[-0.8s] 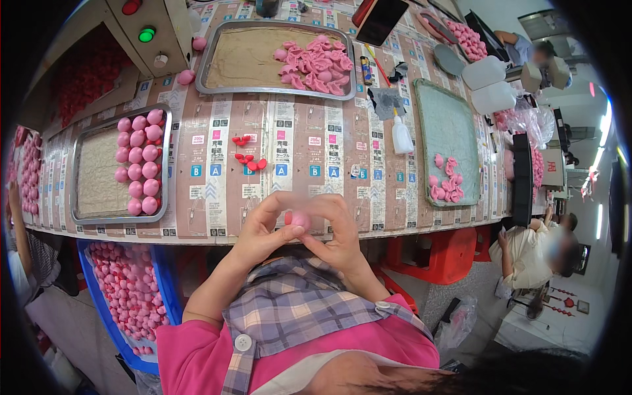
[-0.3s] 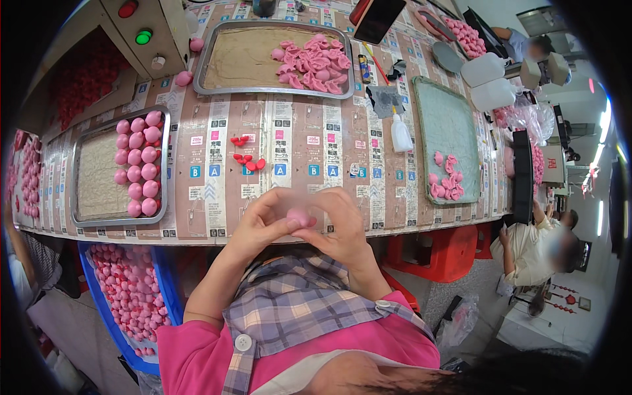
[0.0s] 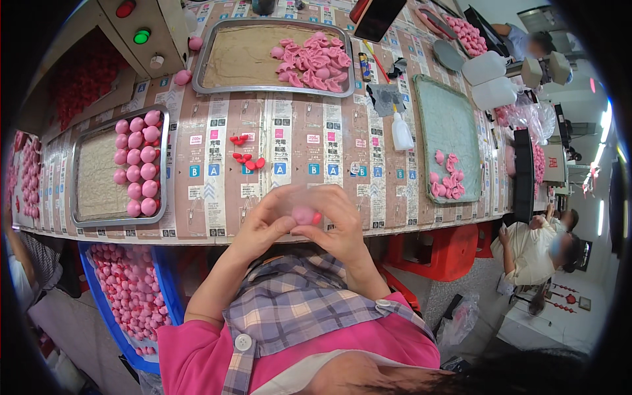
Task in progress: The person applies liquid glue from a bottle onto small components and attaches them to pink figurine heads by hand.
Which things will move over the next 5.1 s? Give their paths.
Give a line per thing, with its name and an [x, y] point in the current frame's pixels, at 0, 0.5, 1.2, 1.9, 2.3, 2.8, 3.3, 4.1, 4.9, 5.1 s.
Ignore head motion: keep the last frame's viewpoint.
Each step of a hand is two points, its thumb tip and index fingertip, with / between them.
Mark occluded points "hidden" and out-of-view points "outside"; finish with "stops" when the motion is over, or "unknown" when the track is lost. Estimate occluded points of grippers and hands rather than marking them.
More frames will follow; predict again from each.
left hand: [293, 221]/[299, 188] [298, 230]/[305, 210] [301, 227]/[306, 213] [304, 229]/[308, 215] [306, 231]/[307, 211] [303, 229]/[302, 207] [306, 237]/[303, 215] stops

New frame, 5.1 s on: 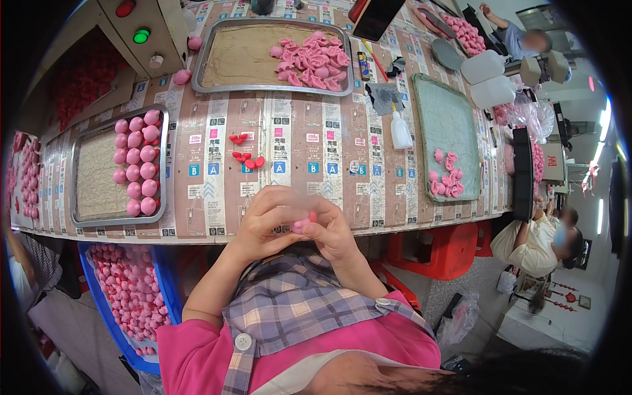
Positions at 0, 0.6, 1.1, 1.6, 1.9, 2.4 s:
right hand: [303, 225]/[299, 208] [301, 226]/[300, 210] [301, 226]/[299, 209] [298, 229]/[297, 209] [307, 216]/[297, 208] [324, 197]/[318, 193]

